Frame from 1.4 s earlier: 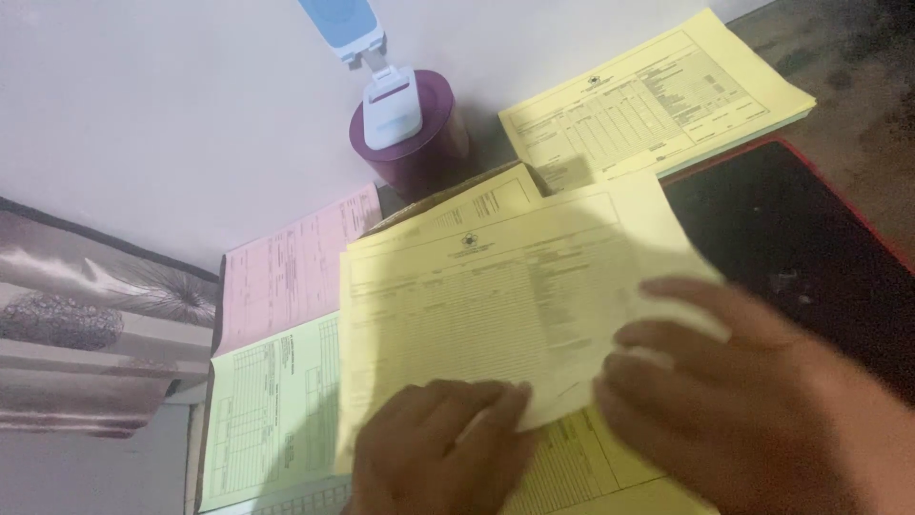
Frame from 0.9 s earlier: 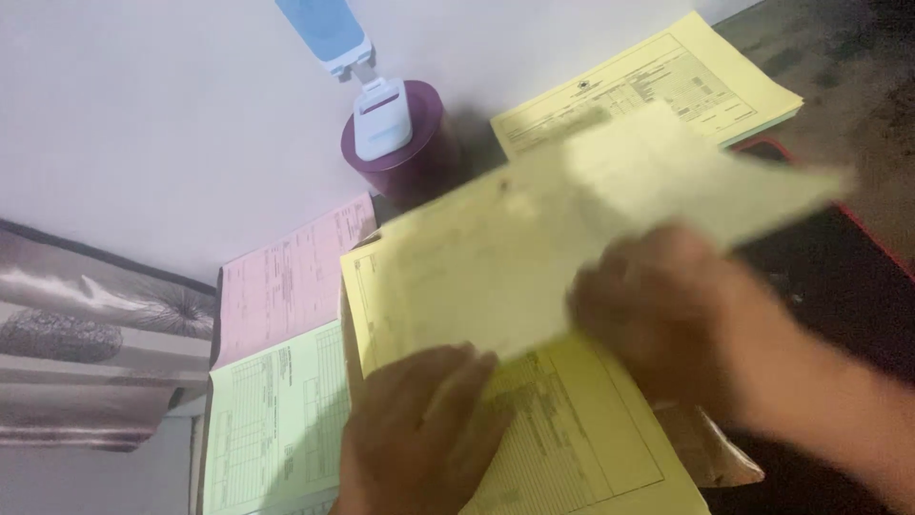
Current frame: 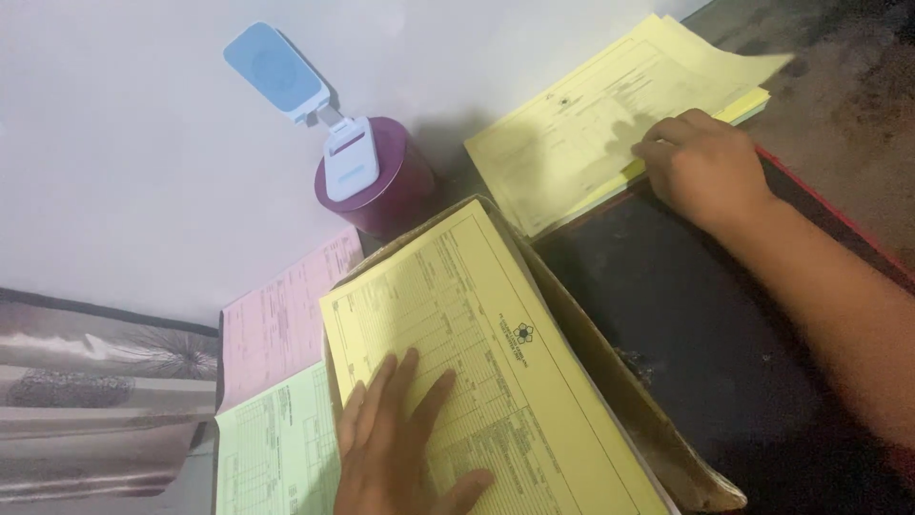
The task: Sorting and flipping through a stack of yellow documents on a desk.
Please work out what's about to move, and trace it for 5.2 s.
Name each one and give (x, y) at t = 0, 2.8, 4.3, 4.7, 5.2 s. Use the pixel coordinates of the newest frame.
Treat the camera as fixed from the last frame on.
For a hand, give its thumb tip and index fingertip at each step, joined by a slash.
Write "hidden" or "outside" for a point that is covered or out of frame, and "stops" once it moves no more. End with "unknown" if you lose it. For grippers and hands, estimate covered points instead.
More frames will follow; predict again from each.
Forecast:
yellow printed form: (622, 126) (584, 160) stops
yellow printed form: (475, 393) (473, 397) (493, 351) (535, 290) (577, 150)
left hand: (494, 479)/(445, 380) outside (492, 444)/(489, 475) (477, 440)/(472, 417) (483, 462)/(440, 376)
right hand: (656, 157)/(642, 155) outside (537, 452)/(547, 456) (552, 407)/(562, 425) (650, 178)/(645, 171)

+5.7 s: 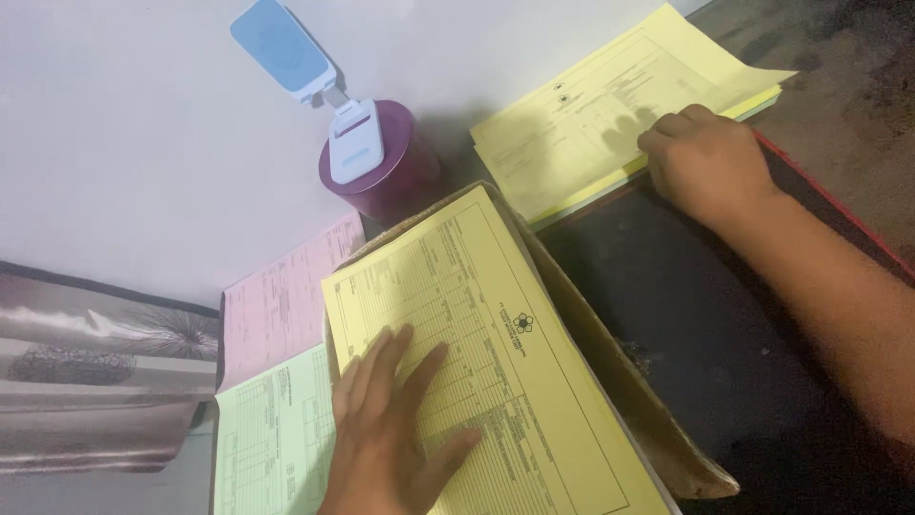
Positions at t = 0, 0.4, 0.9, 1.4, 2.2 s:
right hand: (662, 150)/(669, 159) (655, 151)/(649, 155) (651, 152)/(657, 161) (644, 160)/(656, 161) (640, 162)/(651, 163)

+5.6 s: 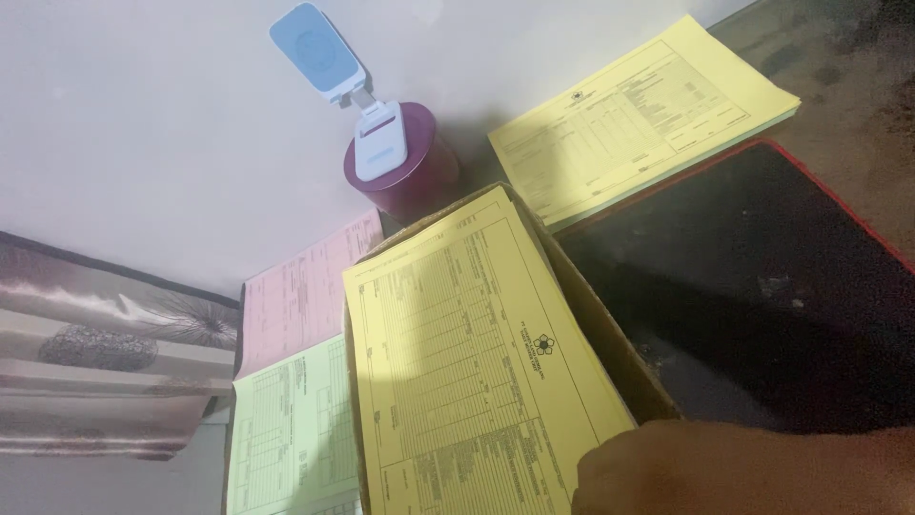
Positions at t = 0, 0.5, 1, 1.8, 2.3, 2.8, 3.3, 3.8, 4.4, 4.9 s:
yellow printed form: hidden (475, 412) (479, 392) (464, 342) (473, 344) (512, 300) (616, 133) (640, 123) stops

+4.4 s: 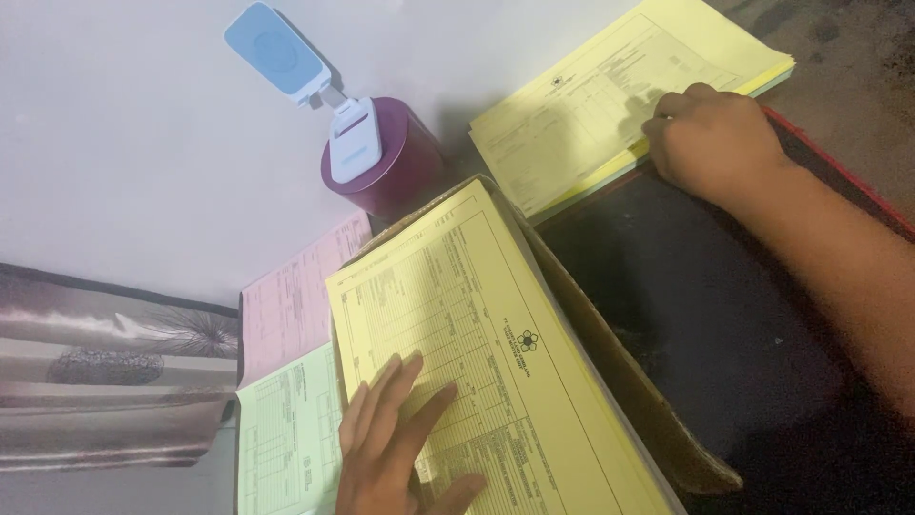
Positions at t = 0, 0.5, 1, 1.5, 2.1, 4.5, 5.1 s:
yellow printed form: (623, 103) (626, 98) (625, 96) (625, 97) (626, 97) (662, 158) (662, 158)
yellow printed form: (476, 401) (476, 401) (476, 401) (476, 401) (476, 401) (473, 390) (466, 379)
right hand: (658, 137)/(670, 140) (664, 134)/(667, 138) (662, 136)/(668, 135) (661, 132)/(668, 139) (658, 131)/(663, 139) outside outside

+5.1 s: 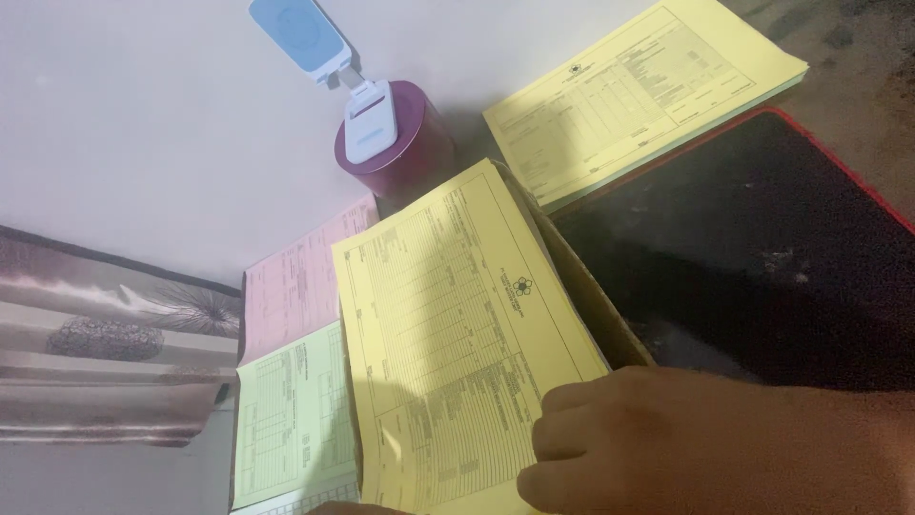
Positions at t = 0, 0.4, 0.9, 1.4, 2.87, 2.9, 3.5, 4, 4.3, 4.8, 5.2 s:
yellow printed form: (466, 358) (476, 364) (480, 364) (512, 348) (604, 128) (604, 117) (646, 111) (642, 111) (641, 111) (643, 111) (650, 113)
right hand: outside/(591, 508) (555, 512)/outside (583, 316)/(604, 335) (552, 503)/(528, 464) (651, 164)/(652, 177) (658, 149)/(663, 160) (691, 141)/(692, 137) (677, 146)/(686, 148) (676, 149)/(688, 150) (671, 153)/(687, 154) (646, 178)/(659, 164)

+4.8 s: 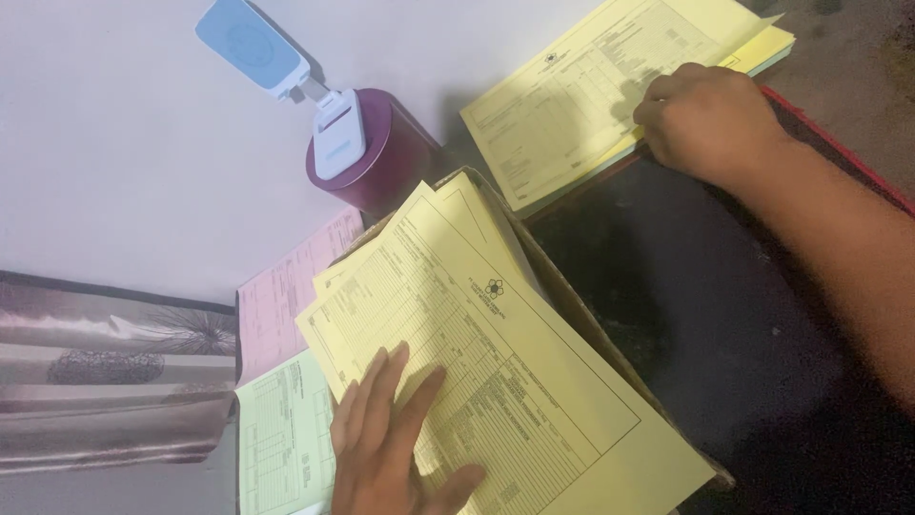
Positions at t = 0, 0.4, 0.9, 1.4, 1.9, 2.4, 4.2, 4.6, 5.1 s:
yellow printed form: (482, 372) (482, 372) (483, 373) (497, 291) (475, 284) (481, 306) (484, 308) (478, 332) (435, 322)
left hand: (482, 475)/(438, 376) (487, 474)/(438, 377) (480, 483)/(439, 378) (482, 499)/(462, 443) (465, 512)/(465, 448) outside/(456, 495) (464, 499)/(471, 490) (458, 484)/(460, 466) (410, 462)/(444, 441)
right hand: (649, 125)/(666, 124) (623, 155)/(636, 138) (569, 358)/(582, 326) (542, 209)/(548, 204) (531, 193)/(533, 189) (533, 229)/(531, 231) unknown

